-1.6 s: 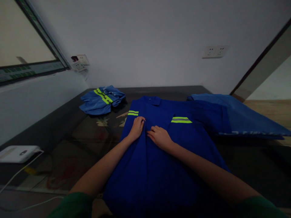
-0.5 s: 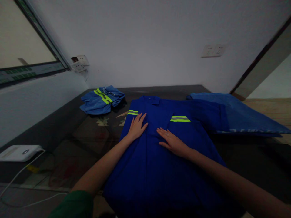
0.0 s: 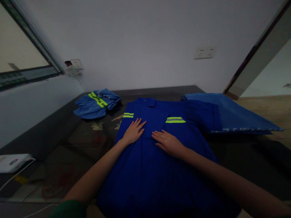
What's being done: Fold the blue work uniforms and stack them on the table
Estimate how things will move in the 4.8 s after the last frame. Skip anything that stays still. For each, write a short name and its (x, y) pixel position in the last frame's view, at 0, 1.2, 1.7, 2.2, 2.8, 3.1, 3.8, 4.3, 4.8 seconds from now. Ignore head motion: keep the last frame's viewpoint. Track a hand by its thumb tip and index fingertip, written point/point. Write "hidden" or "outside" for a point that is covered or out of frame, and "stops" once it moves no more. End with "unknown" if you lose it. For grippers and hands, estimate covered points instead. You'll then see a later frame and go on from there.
royal blue work shirt with reflective stripes: (152, 150) (157, 146) (156, 146) (157, 157) (145, 154) (145, 155) (143, 154) (142, 155) (141, 152)
left hand: (144, 129)/(146, 122) (223, 122)/(223, 113) (202, 111)/(202, 108) (154, 92)/(153, 91) (133, 120)/(131, 112) (132, 121)/(126, 109) (128, 121)/(127, 112) (133, 129)/(139, 120) (126, 123)/(131, 116)

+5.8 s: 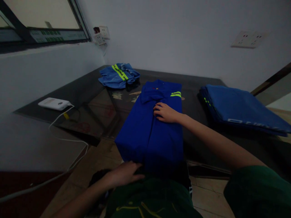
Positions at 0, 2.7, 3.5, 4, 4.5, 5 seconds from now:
royal blue work shirt with reflective stripes: (152, 122) (155, 126) (153, 124) (155, 122) (158, 114) (160, 108)
left hand: (145, 177)/(146, 172) (148, 164)/(157, 172) (136, 174)/(137, 179) (174, 120)/(179, 120) (175, 98)/(178, 98) (184, 88)/(179, 87)
right hand: (157, 118)/(154, 116) (174, 163)/(171, 162) (169, 169)/(168, 162) (165, 167)/(165, 157) (191, 145)/(186, 148) (168, 126)/(166, 118)

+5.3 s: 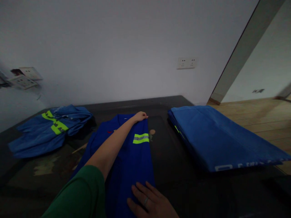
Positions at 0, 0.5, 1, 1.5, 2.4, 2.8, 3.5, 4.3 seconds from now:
royal blue work shirt with reflective stripes: (119, 167) (108, 190) (110, 194) (112, 186) (106, 193) (104, 207) outside (109, 212)
left hand: (148, 117)/(146, 119) (131, 115)/(133, 112) (94, 172)/(110, 154) (90, 182)/(105, 166) (105, 170)/(113, 157) (102, 171)/(110, 155) (101, 188)/(114, 174) (106, 202)/(111, 171)
right hand: (135, 211)/(127, 201) outside/(126, 202) (134, 150)/(138, 138) (138, 135)/(140, 127) (119, 146)/(114, 149) (116, 172)/(114, 174) (115, 166)/(113, 167) (115, 166)/(117, 164)

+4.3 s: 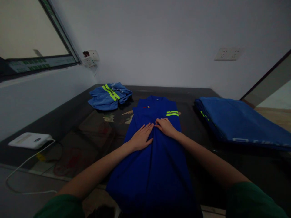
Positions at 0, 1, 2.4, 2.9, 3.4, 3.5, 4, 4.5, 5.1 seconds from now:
left hand: (152, 139)/(154, 126) (156, 124)/(157, 122) (161, 123)/(156, 127) (156, 126)/(158, 120) (147, 135)/(152, 131) (146, 134)/(151, 131) (151, 133)/(151, 133) (152, 138)/(153, 137) (157, 144)/(159, 135)
right hand: (155, 125)/(156, 124) (167, 115)/(166, 116) (166, 122)/(162, 119) (159, 123)/(158, 122) (156, 126)/(156, 125) (156, 127)/(156, 126) (155, 123)/(156, 122) (155, 125)/(155, 124) (156, 123)/(154, 116)

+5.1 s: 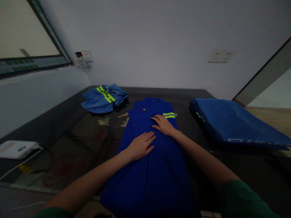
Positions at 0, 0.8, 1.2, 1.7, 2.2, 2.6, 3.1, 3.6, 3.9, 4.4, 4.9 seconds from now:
left hand: (154, 147)/(156, 138) (159, 139)/(160, 129) (158, 139)/(159, 129) (160, 141)/(159, 130) (160, 141)/(160, 130) (160, 141)/(159, 131) (160, 141)/(160, 131) (160, 141)/(160, 131) (159, 135)/(159, 130) (161, 123)/(158, 126) (161, 123)/(160, 123)
right hand: (153, 126)/(151, 119) (164, 120)/(163, 115) (158, 122)/(160, 115) (159, 124)/(160, 114) (164, 120)/(159, 118) (164, 119)/(162, 120) (162, 119)/(161, 120) (154, 123)/(154, 116) (160, 120)/(158, 114) (165, 127)/(162, 121) (166, 127)/(163, 120)

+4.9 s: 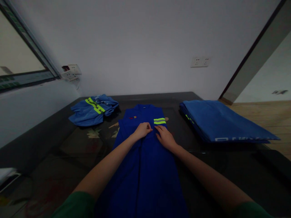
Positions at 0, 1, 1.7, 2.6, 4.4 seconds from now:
royal blue work shirt with reflective stripes: (141, 154) (141, 154) (140, 155) (141, 161) (144, 195)
left hand: (152, 130)/(151, 130) (144, 132)/(144, 128) (144, 175)/(150, 157) (138, 165)/(141, 149) outside
right hand: (157, 134)/(154, 127) (149, 131)/(151, 125) (141, 137)/(143, 135) unknown

